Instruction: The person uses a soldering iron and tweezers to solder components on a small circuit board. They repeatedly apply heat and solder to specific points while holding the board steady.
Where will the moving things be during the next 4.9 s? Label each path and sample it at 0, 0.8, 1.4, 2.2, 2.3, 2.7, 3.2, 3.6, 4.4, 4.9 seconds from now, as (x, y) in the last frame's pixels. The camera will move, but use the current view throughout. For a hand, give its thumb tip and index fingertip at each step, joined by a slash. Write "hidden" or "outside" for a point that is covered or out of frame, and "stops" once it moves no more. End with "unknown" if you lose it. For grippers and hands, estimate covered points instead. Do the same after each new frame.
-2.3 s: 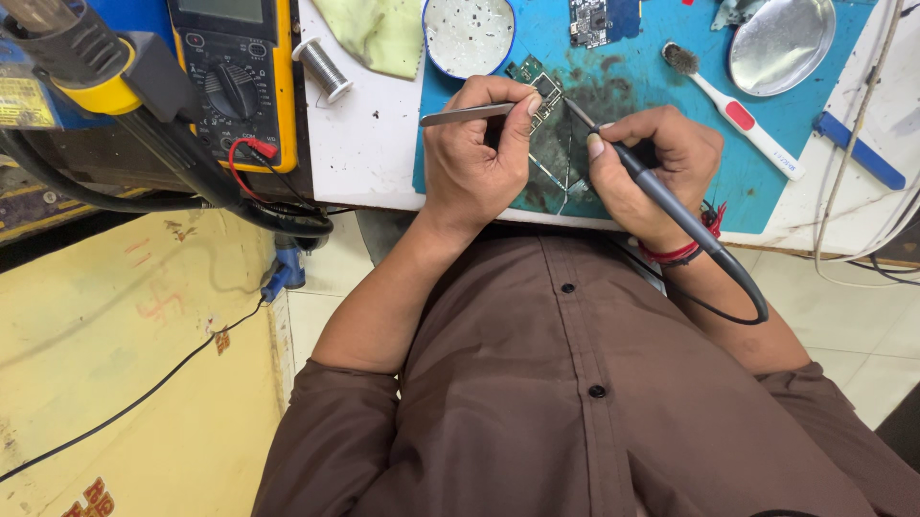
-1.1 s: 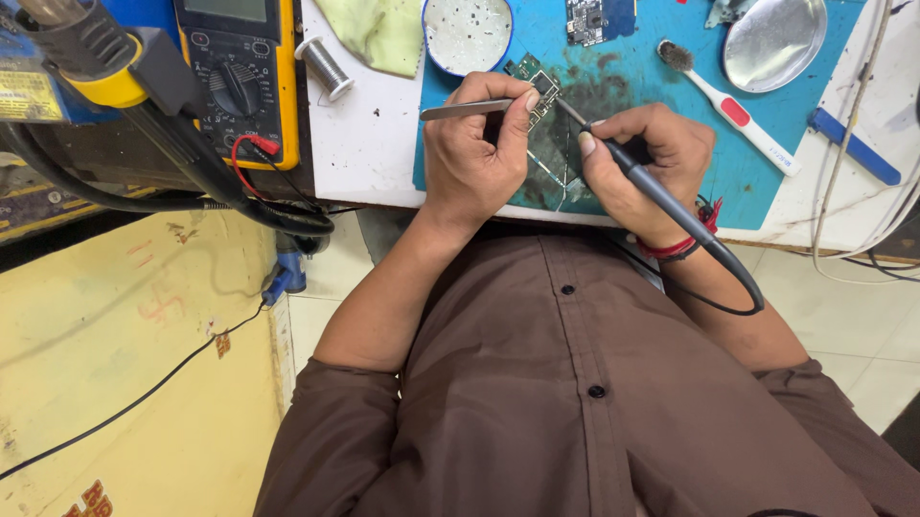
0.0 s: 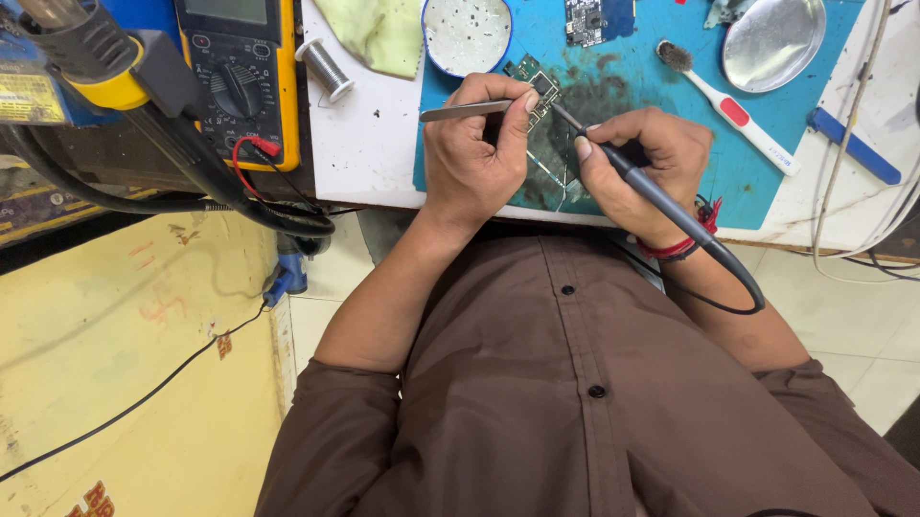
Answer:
grey soldering iron: (650, 191) (657, 166) (617, 193) (637, 186) (675, 192) (737, 220) (720, 221) (721, 221) (723, 222) (724, 229)
metal tweezers: (479, 108) (483, 96) (457, 135) (473, 125) (497, 120) (537, 138) (549, 144) stops
small green circuit board: (540, 99) (558, 102) (587, 133) (583, 127) (605, 125) (621, 134) stops
left hand: (535, 85)/(527, 88) (544, 73)/(536, 70) (511, 100)/(505, 89) (540, 98)/(529, 91) (560, 106)/(552, 94) (597, 130)/(591, 119) (604, 139)/(595, 127) stops
right hand: (586, 139)/(600, 135) (608, 123)/(620, 82) (571, 162)/(627, 79) (613, 136)/(646, 81) (643, 133)/(698, 72) (681, 168)/(696, 159) (664, 166)/(678, 161) (665, 168)/(679, 165) (668, 167)/(681, 166) (667, 176)/(680, 174)

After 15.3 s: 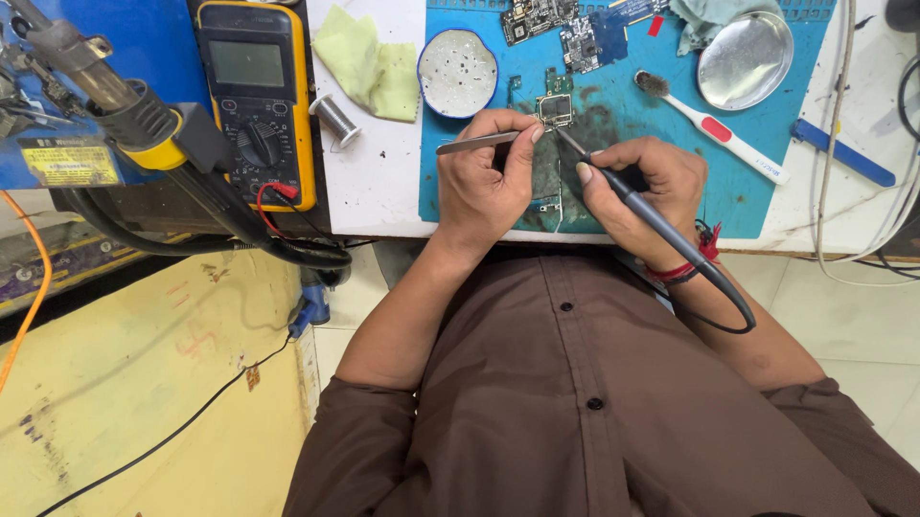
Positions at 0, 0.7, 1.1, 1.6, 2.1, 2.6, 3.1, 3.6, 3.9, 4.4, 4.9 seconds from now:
grey soldering iron: (638, 205) (639, 206) (645, 209) (649, 205) (652, 205) (646, 197) (646, 196) (646, 195) (670, 195) (696, 226) (581, 178)
metal tweezers: (490, 139) (491, 140) (491, 140) (492, 140) (491, 141) (491, 140) (491, 140) (493, 141) (484, 143) (509, 213) (437, 156)
small green circuit board: (555, 115) (556, 115) (556, 116) (555, 115) (554, 115) (554, 114) (552, 115) (554, 117) (558, 118) (548, 137) (532, 133)
left hand: (538, 126)/(529, 125) (537, 125)/(529, 124) (539, 126)/(530, 125) (540, 125)/(532, 123) (539, 125)/(531, 124) (539, 125)/(531, 124) (539, 125)/(531, 124) (540, 127)/(530, 125) (537, 130)/(528, 127) (544, 215)/(544, 201) (489, 136)/(477, 121)
right hand: (587, 166)/(602, 159) (587, 165)/(602, 158) (595, 165)/(610, 161) (600, 159)/(614, 158) (603, 156)/(619, 154) (600, 150)/(615, 147) (599, 150)/(615, 147) (600, 151)/(615, 148) (618, 147)/(633, 141) (632, 168)/(647, 168) (536, 181)/(561, 100)

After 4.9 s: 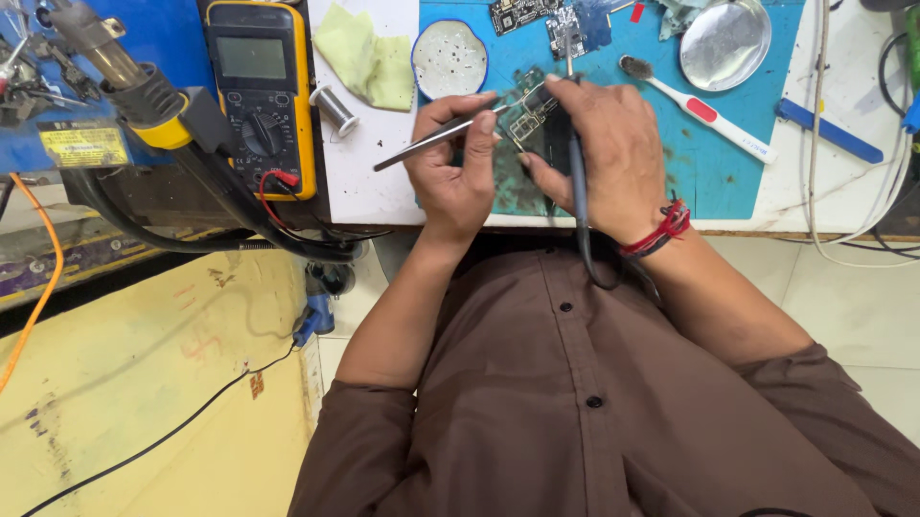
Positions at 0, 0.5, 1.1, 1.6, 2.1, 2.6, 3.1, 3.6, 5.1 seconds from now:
grey soldering iron: (576, 158) (646, 160) (645, 181) stops
metal tweezers: (438, 138) (483, 134) stops
left hand: (488, 118)/(476, 104) (525, 117)/(521, 110) stops
right hand: (533, 163)/(556, 81) (608, 130)/(621, 111) (585, 146)/(602, 144) (581, 149)/(597, 146) stops

